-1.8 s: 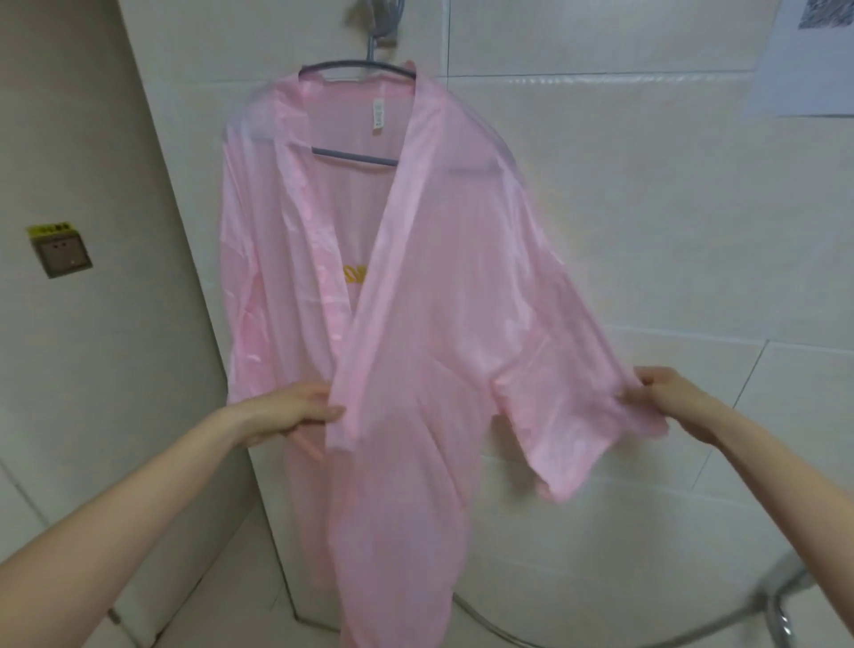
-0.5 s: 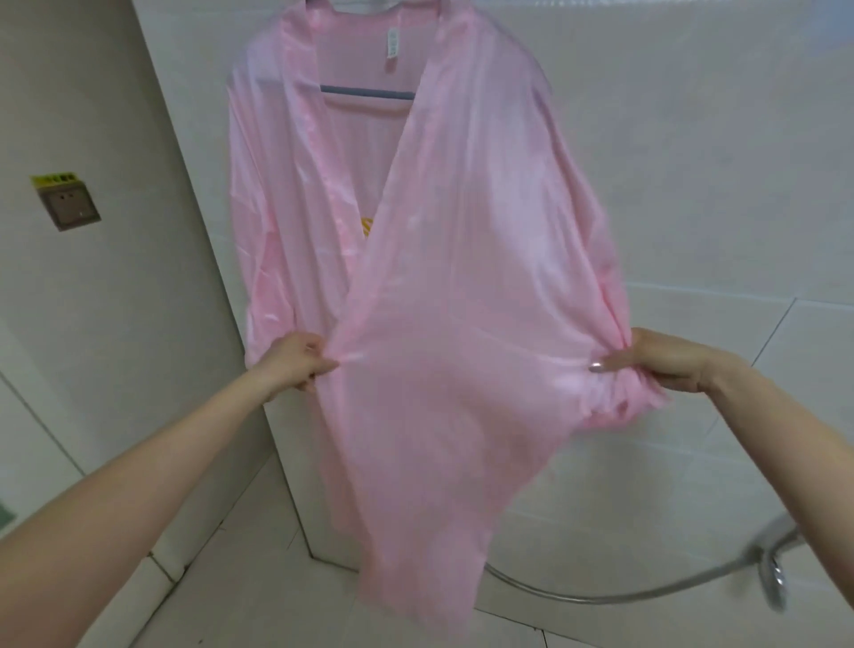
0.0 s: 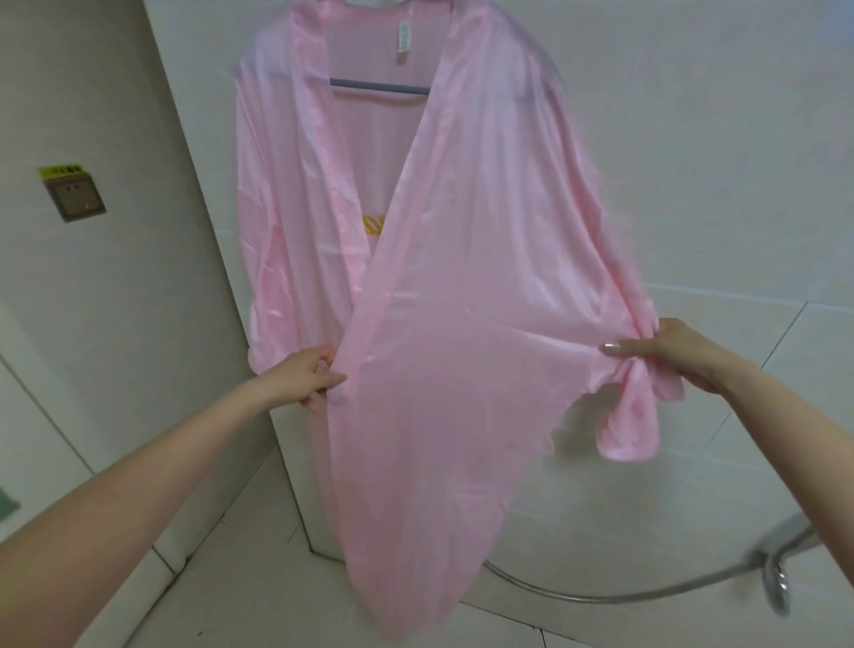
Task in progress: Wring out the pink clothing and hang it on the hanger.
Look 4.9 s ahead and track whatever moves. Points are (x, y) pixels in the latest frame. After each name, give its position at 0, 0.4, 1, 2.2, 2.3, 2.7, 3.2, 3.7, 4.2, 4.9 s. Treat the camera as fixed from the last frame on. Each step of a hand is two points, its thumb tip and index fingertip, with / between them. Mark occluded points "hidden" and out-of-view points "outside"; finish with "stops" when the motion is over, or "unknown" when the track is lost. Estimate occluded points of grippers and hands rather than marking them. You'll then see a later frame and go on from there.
left hand: (344, 378)/(335, 379) (354, 380)/(350, 383) (669, 391)/(653, 380) (640, 445)/(641, 444) (632, 434)/(634, 422) (537, 379)/(543, 364) (551, 377)/(553, 357) (711, 484)/(682, 428) (707, 510)/(722, 518) (673, 548)/(701, 552)
right hand: (605, 355)/(610, 356) (624, 365)/(628, 343) (670, 357)/(662, 361) (644, 434)/(630, 434) (696, 412)/(696, 420) (715, 377)/(737, 403) (733, 406)/(748, 396) (783, 419)/(739, 395) (702, 452)/(693, 434) (852, 405)/(800, 401)

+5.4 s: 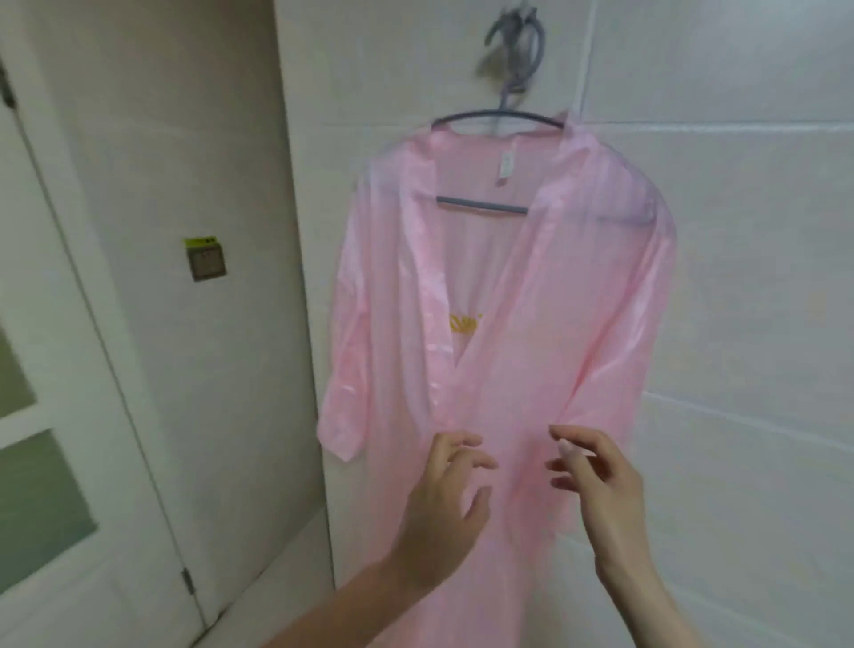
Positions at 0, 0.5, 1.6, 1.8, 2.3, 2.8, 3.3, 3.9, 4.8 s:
pink satin robe: (480, 394) (480, 394) (412, 394) (384, 396) (408, 388) (427, 385) (435, 382) (499, 346) (508, 339)
left hand: (483, 490)/(498, 472) outside (51, 279)/(63, 283) (50, 264)/(19, 263) (57, 295)/(16, 288) (86, 360)/(78, 367) (118, 370)/(95, 368) (283, 250)/(282, 250) (387, 174)/(396, 175)
right hand: (563, 453)/(551, 438) (301, 407)/(282, 366) (238, 253)/(239, 243) (164, 266)/(156, 259) (186, 436)/(201, 432) (183, 497)/(209, 488) (283, 279)/(260, 277) (398, 155)/(435, 158) (479, 193)/(488, 186)

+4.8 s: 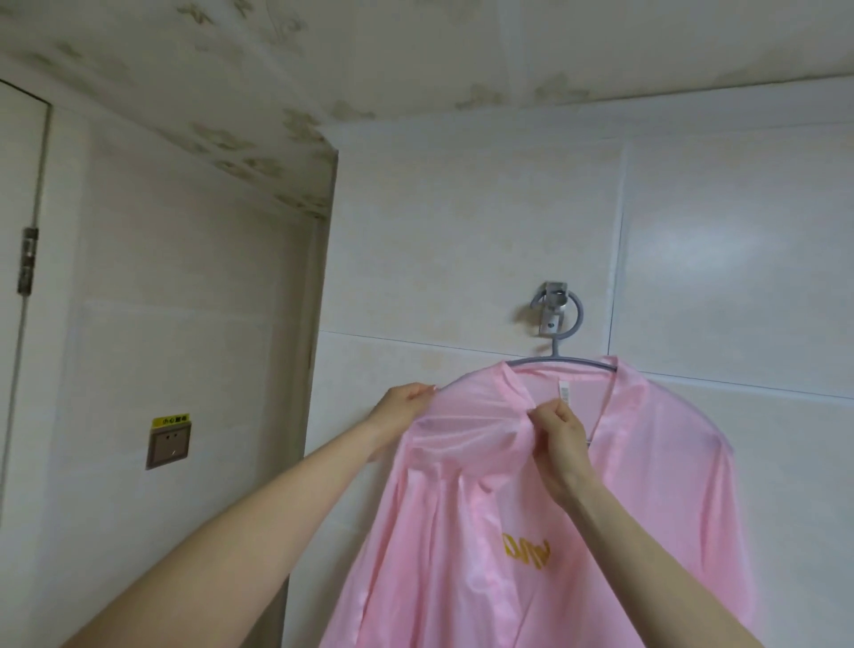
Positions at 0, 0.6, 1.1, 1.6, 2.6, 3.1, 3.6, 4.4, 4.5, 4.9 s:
pink satin robe: (547, 568) (551, 582) (542, 620) outside outside outside outside outside outside outside
left hand: (436, 396)/(441, 394) (431, 409)/(437, 405) (400, 462)/(366, 457) (369, 477)/(346, 479) (341, 551)/(320, 530) (301, 526)/(282, 527) (226, 519)/(221, 532) (183, 566)/(157, 566) (177, 579)/(151, 580) outside/(151, 642)
right hand: (526, 420)/(542, 419) (508, 422)/(517, 433) (503, 423)/(502, 428) (482, 544)/(496, 549) outside outside outside outside outside outside

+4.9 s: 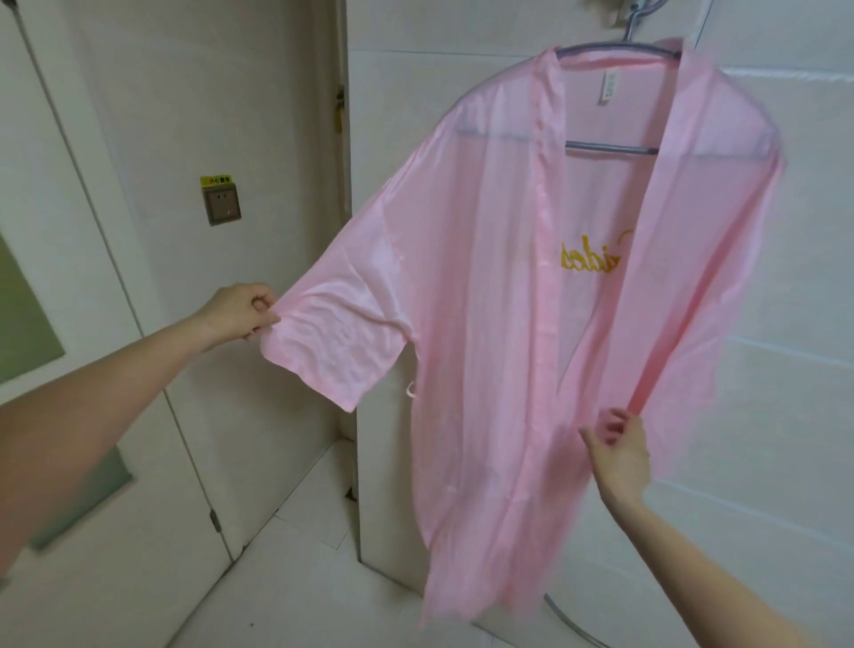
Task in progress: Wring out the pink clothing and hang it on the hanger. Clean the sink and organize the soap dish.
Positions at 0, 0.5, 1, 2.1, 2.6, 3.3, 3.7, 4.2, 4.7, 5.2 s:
pink satin robe: (560, 327) (546, 338) hidden hidden hidden hidden hidden hidden hidden hidden
left hand: (273, 319)/(269, 315) (264, 354)/(267, 346) outside unknown
right hand: (580, 430)/(606, 421) (480, 540)/(475, 540) outside unknown

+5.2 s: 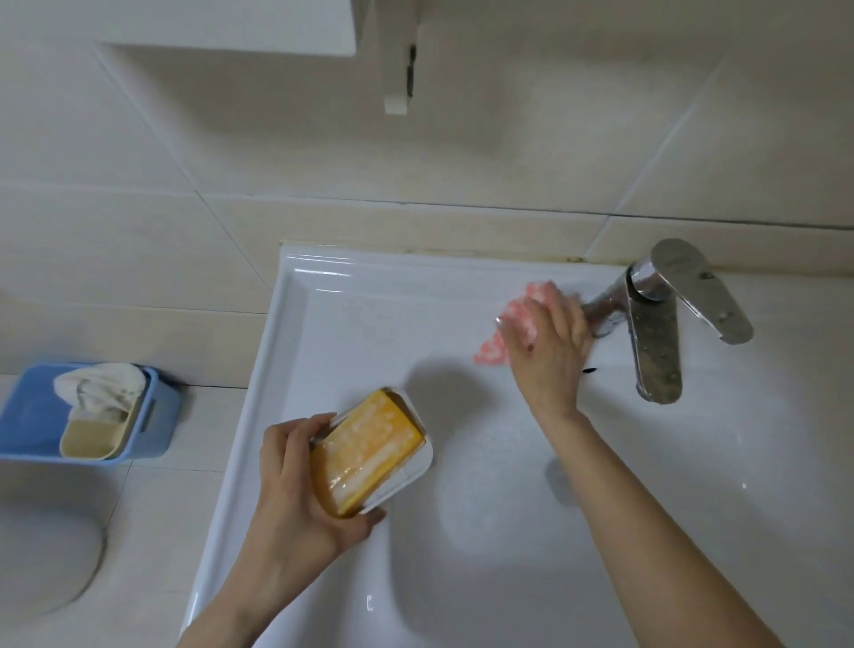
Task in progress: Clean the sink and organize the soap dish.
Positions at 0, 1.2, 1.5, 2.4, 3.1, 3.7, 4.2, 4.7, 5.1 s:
small pink cleaning cloth: (520, 325) (349, 377) (484, 427) (412, 325) (309, 386) (279, 484) (392, 572) (504, 460) (446, 481)
soap dish with yellow soap: (371, 452) (254, 448) (255, 418) (192, 412) (172, 421) (210, 412) (241, 408) (268, 414) (257, 422)
left hand: (381, 524)/(341, 420) (269, 524)/(222, 424) (278, 481)/(208, 397) (219, 480)/(148, 390) (201, 488)/(127, 405) (240, 476)/(162, 395) (272, 475)/(197, 392) (286, 479)/(225, 397) (279, 495)/(218, 399)
right hand: (505, 324)/(518, 307) (329, 383)/(332, 427) (494, 425)/(476, 422) (416, 329)/(414, 317) (313, 392)/(298, 389) (275, 526)/(258, 520) (398, 620)/(407, 641) (504, 496)/(493, 467) (436, 490)/(436, 474)

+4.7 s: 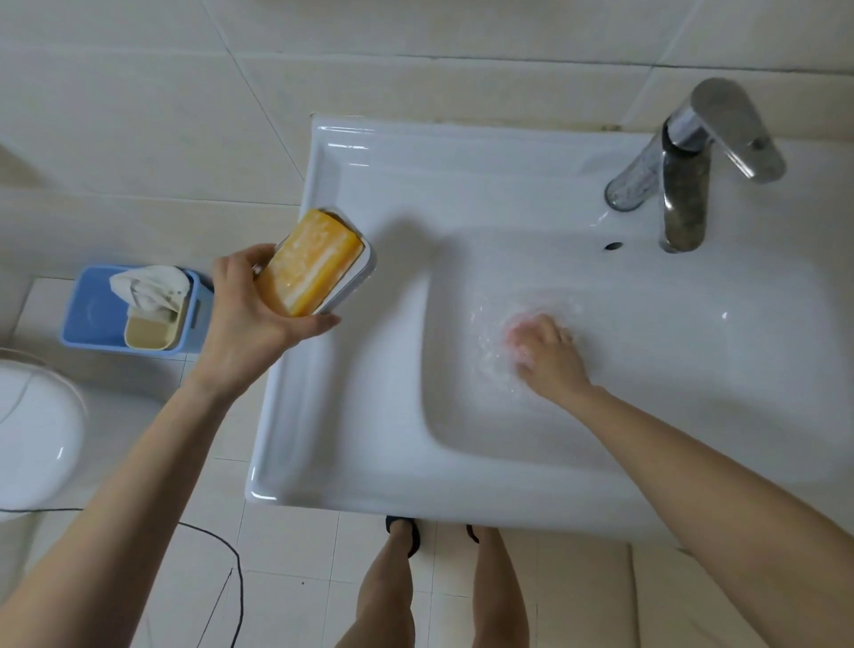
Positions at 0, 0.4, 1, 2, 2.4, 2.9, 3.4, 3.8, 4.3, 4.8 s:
small pink cleaning cloth: (523, 337) (470, 336) (400, 432) (497, 369) (577, 328) (486, 187) (687, 264) (618, 323) (700, 273) (755, 208)
soap dish with yellow soap: (314, 263) (305, 266) (312, 248) (432, 245) (417, 268) (404, 249) (542, 186) (542, 204) stops
left hand: (333, 316)/(276, 245) (330, 320)/(270, 246) (335, 303)/(272, 229) (441, 299)/(394, 223) (437, 325)/(381, 250) (420, 302)/(372, 231) (539, 231)/(513, 165) (478, 264)/(428, 202) (448, 279)/(417, 233) (448, 278)/(432, 232)
right hand: (521, 367)/(512, 343) (461, 343)/(461, 332) (424, 429)/(389, 433) (520, 404)/(491, 378) (580, 330)/(568, 322) (490, 211)/(472, 181) (692, 272)/(690, 248) (611, 348)/(597, 324) (693, 282)/(695, 267) (759, 234)/(748, 208)

